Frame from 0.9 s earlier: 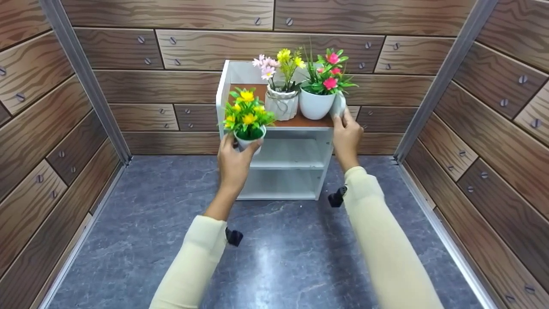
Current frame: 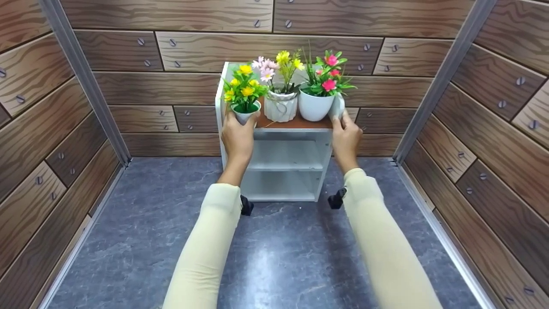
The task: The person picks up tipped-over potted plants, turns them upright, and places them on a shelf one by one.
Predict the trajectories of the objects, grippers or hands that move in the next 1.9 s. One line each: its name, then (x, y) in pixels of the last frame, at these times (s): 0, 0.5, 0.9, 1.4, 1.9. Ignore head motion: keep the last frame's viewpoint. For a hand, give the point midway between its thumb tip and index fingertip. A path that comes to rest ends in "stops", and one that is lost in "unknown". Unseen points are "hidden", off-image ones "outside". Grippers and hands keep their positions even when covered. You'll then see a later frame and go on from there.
yellow flower plant in small white pot: (244, 97) (242, 90) (242, 86) stops

